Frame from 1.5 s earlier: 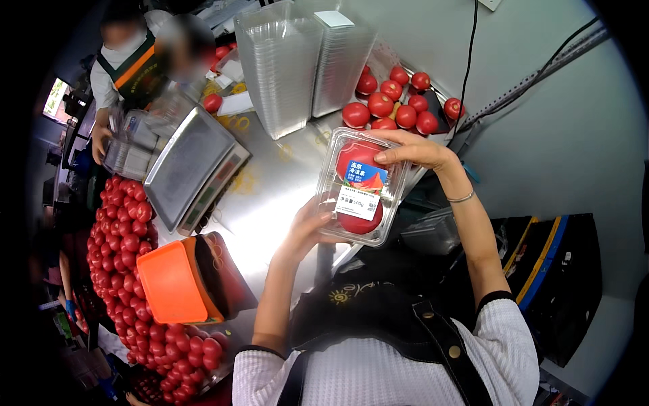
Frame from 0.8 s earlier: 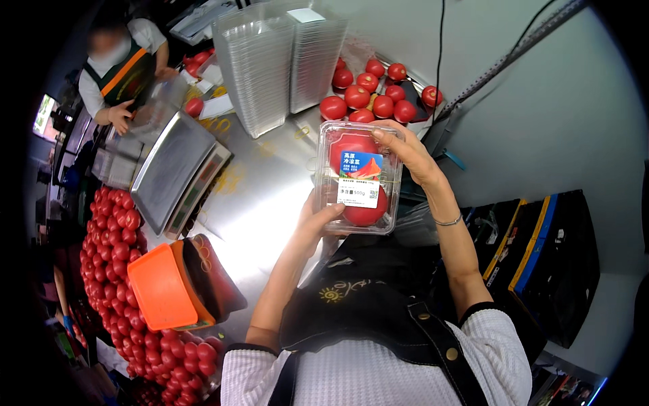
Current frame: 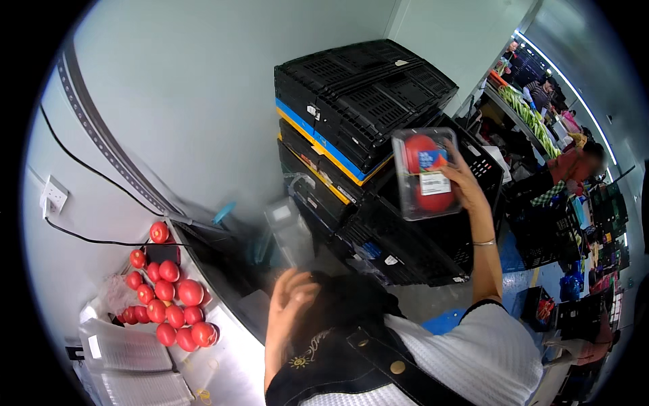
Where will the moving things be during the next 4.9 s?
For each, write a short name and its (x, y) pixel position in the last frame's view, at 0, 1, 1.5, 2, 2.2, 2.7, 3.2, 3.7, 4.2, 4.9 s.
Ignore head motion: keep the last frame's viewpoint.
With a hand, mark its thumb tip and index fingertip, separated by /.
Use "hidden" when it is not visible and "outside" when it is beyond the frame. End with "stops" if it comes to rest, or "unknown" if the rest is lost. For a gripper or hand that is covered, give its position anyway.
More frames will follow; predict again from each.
clear clamshell box with label: hidden hidden hidden (92, 362) hidden outside outside outside outside outside
left hand: (303, 295)/(296, 269) (274, 362)/(273, 356) (310, 401)/(307, 397) (296, 401)/(294, 396) outside/(293, 404) outside outside outside outside outside
right hand: (441, 169)/(438, 146) (119, 359)/(109, 356) (108, 369)/(110, 363) (102, 369)/(100, 368) unknown

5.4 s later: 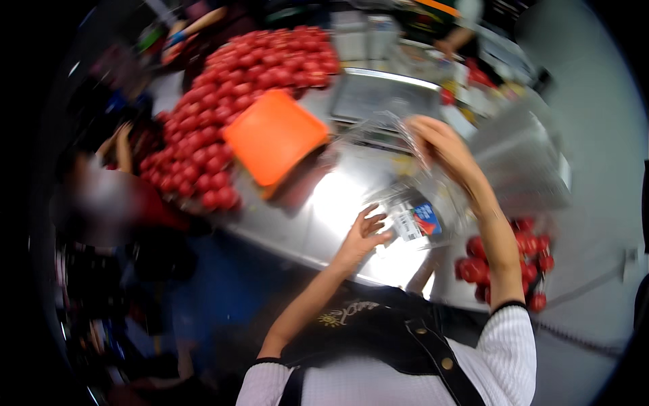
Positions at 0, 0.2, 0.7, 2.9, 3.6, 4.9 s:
clear clamshell box with label: (404, 188) (385, 195) (369, 201) (369, 201) (366, 206) (358, 210)
digital scale with orange tray: (276, 139) (276, 139) (276, 139) (284, 140) (284, 160) (284, 160)
red tomato: hidden hidden hidden (272, 137) (272, 137) (346, 200)
red tomato: hidden hidden hidden (282, 129) (282, 129) (311, 182)
left hand: (383, 233)/(375, 211) (312, 239)/(298, 228) (231, 208)/(216, 191) (245, 128)/(246, 127) (197, 187)/(201, 185) (302, 194)/(303, 161)
right hand: (415, 128)/(402, 134) (403, 223)/(392, 216) (313, 228)/(301, 200) (305, 161)/(308, 163) (358, 232)/(365, 230) (346, 219)/(363, 188)

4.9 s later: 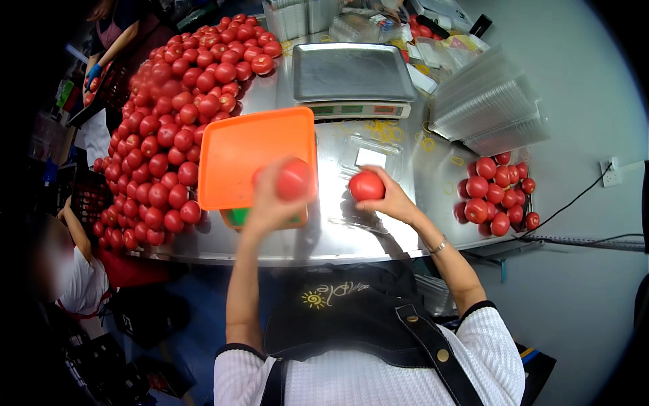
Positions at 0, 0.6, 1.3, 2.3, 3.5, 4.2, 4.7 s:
clear clamshell box with label: (369, 178) (369, 178) (369, 178) (369, 178) (381, 230) (387, 207) (386, 210)
red tomato: (366, 187) (388, 215) (390, 236) hidden hidden hidden hidden
red tomato: (292, 180) (351, 224) hidden hidden hidden hidden hidden
red tomato: (263, 180) (263, 180) (263, 180) (379, 216) hidden hidden hidden
left hand: (306, 197)/(293, 160) (361, 237)/(363, 211) (379, 250)/(388, 220) (377, 252)/(383, 231) (342, 251)/(340, 236) (369, 173)/(355, 156) (360, 198)/(352, 197)
right hand: (357, 206)/(361, 169) (385, 231)/(382, 210) (390, 246)/(393, 223) (380, 225)/(376, 207) (404, 249)/(403, 244) (404, 147)/(404, 148) (406, 170)/(404, 172)

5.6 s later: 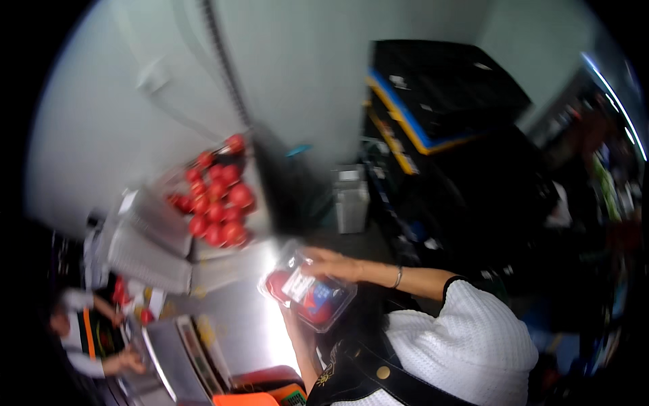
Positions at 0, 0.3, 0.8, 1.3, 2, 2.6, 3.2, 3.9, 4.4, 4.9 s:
clear clamshell box with label: (308, 288) (465, 189) (479, 206) hidden hidden hidden hidden hidden hidden hidden
clear clamshell box with label: hidden hidden hidden hidden hidden hidden hidden hidden (108, 218) (231, 324)
left hand: (291, 306)/(287, 290) (325, 295)/(319, 285) (308, 299)/(296, 291) (318, 331)/(308, 329) (315, 360)/(313, 358) (317, 366)/(315, 364) (317, 365)/(316, 364) (317, 365)/(316, 364) (314, 363)/(313, 362) (311, 376)/(309, 373)
right hand: (306, 271)/(297, 250) (480, 180)/(480, 163) (482, 187)/(484, 179) (197, 208)/(190, 201) (126, 224)/(130, 225) (127, 229)/(130, 228) (128, 232)/(130, 230) (129, 229)/(130, 227) (121, 221)/(118, 222) (253, 297)/(250, 306)

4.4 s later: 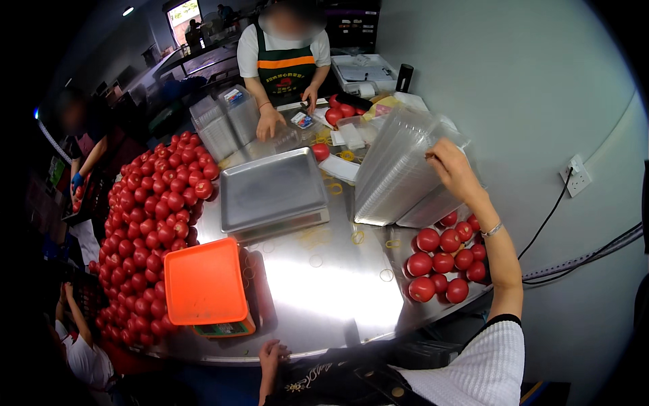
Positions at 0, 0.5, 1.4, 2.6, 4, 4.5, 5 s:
clear clamshell box with label: (438, 137) (320, 280) hidden (299, 304) stops
left hand: (278, 345)/(278, 341) (264, 343)/(267, 339) (155, 253)/(146, 248) (181, 211)/(168, 199) (151, 336)/(139, 330) (165, 322)/(147, 312) (172, 334)/(155, 331)
right hand: (436, 157)/(435, 152) (355, 308)/(346, 307) (180, 255)/(170, 244) (199, 275)/(204, 253) (306, 325)/(305, 307) (226, 278)/(217, 254) (198, 274)/(184, 250)

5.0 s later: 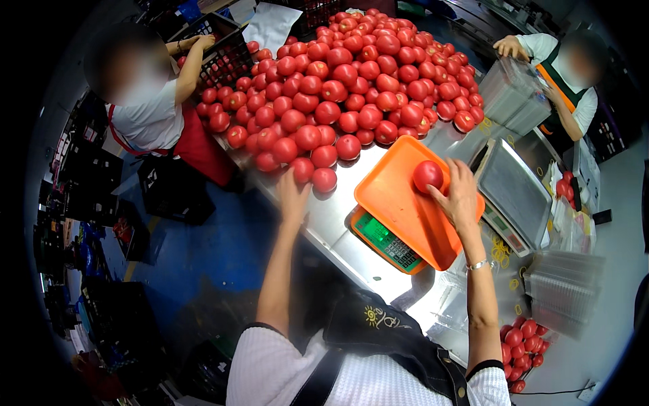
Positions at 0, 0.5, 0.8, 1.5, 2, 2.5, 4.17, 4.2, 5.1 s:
red tomato: (428, 177) (389, 159) (375, 167) (348, 182) stops
red tomato: hidden hidden hidden hidden hidden hidden (262, 113) (256, 116) (302, 57)
left hand: (311, 186)/(294, 166) (334, 165)/(326, 147) (335, 168)/(325, 149) (344, 163)/(329, 150) (310, 125)/(297, 110) (243, 114)/(227, 105) (253, 110)/(253, 107) (247, 110)/(246, 110) (309, 60)/(304, 50)
right hand: (432, 188)/(449, 160) (376, 165)/(382, 143) (339, 173)/(343, 155) (387, 196)/(386, 187) (421, 239)/(418, 236) (423, 251)/(421, 248) (447, 203)/(471, 183) (449, 203)/(473, 184) (448, 209)/(476, 191)

